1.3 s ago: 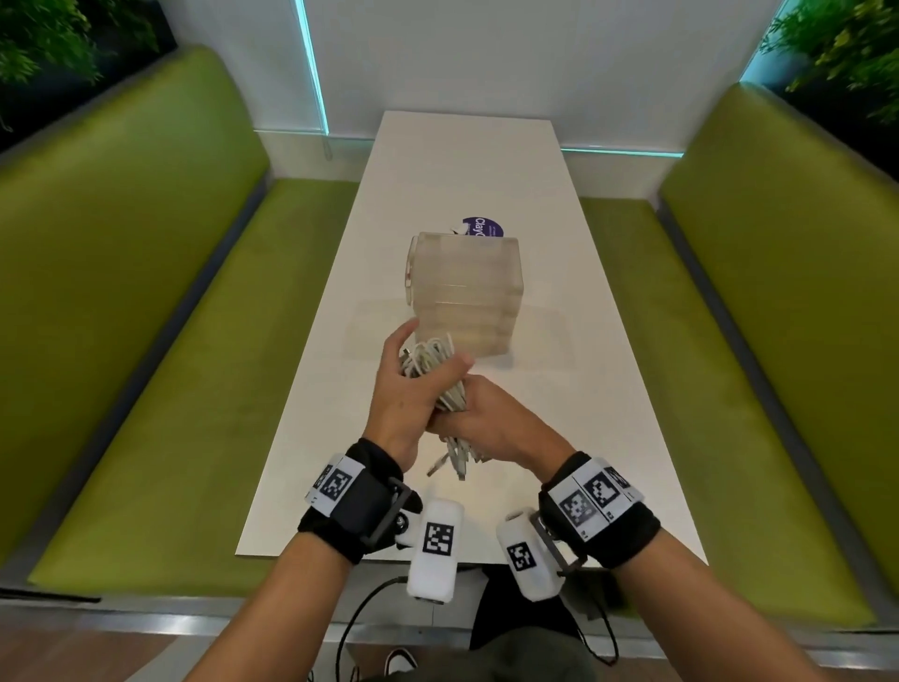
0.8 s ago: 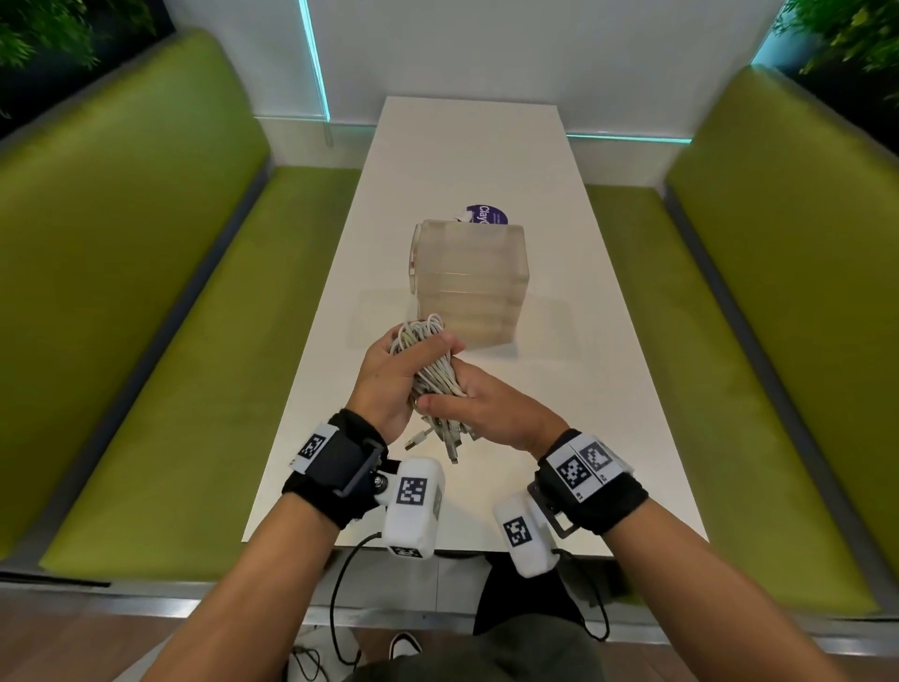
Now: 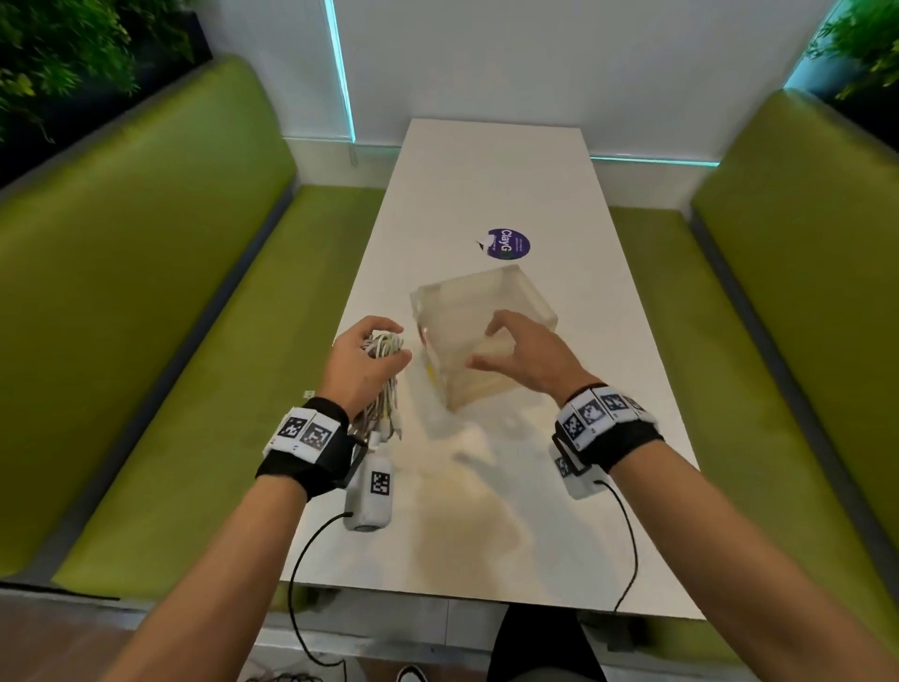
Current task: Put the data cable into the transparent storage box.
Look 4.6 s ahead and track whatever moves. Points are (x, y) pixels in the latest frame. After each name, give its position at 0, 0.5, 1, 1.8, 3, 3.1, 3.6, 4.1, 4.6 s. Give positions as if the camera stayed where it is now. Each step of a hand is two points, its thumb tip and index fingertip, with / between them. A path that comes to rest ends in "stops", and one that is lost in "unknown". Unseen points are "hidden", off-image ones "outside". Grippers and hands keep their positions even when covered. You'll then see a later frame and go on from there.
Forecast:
white data cable bundle: (382, 374) (404, 413) (434, 412) (439, 413) (502, 455) (502, 465) (484, 455) (478, 469) (482, 480)
transparent storage box with drawers: (480, 335) (491, 375) (499, 372) (494, 379) (499, 383) (499, 383) (492, 371) stops
left hand: (408, 352)/(402, 334) (438, 406)/(449, 380) (458, 402)/(452, 392) (463, 399)/(450, 394) (484, 407)/(471, 349) (488, 389)/(462, 335) (455, 396)/(488, 369) stops
right hand: (467, 359)/(489, 337) (503, 421)/(492, 363) (496, 486)/(486, 450) (488, 495)/(480, 476) (474, 468)/(477, 460) (488, 481)/(493, 472) (503, 476)/(507, 471) (460, 468)/(511, 426) (459, 487)/(473, 456)

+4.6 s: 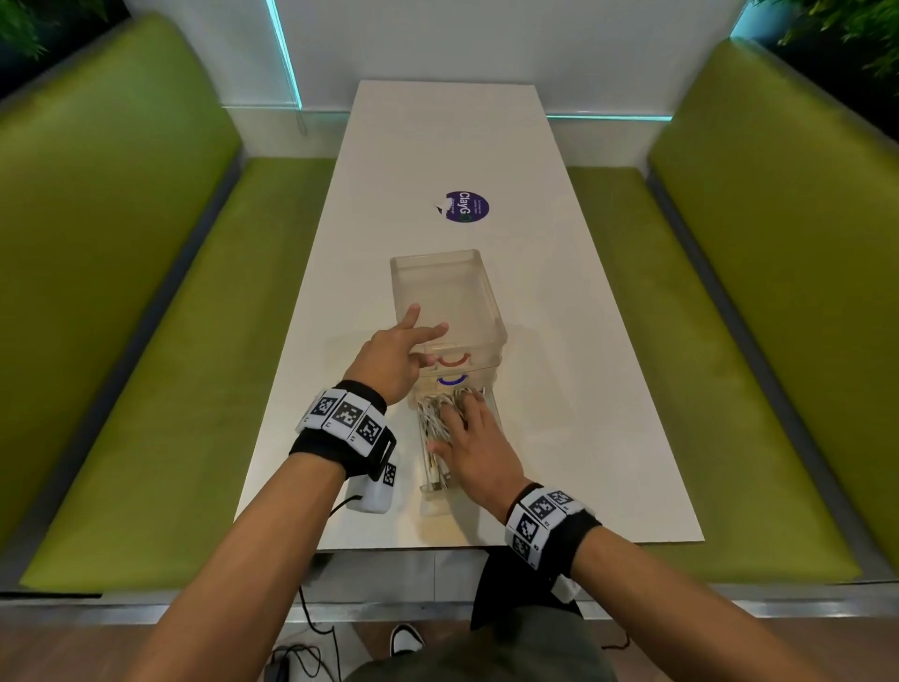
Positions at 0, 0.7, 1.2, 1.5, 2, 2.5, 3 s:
white data cable bundle: (441, 429) (442, 426) (440, 424) (438, 419) (430, 413) (438, 400) (438, 400)
left hand: (416, 355)/(444, 325) (412, 359)/(444, 328) (410, 358)/(443, 327) (408, 359)/(440, 330) (406, 363)/(440, 333) (406, 363)/(439, 333) (410, 370)/(409, 308)
right hand: (427, 444)/(439, 413) (449, 507)/(443, 411) (469, 475)/(454, 409) (482, 461)/(461, 425) (472, 447)/(450, 422) (472, 446)/(458, 445) (467, 394)/(453, 388)

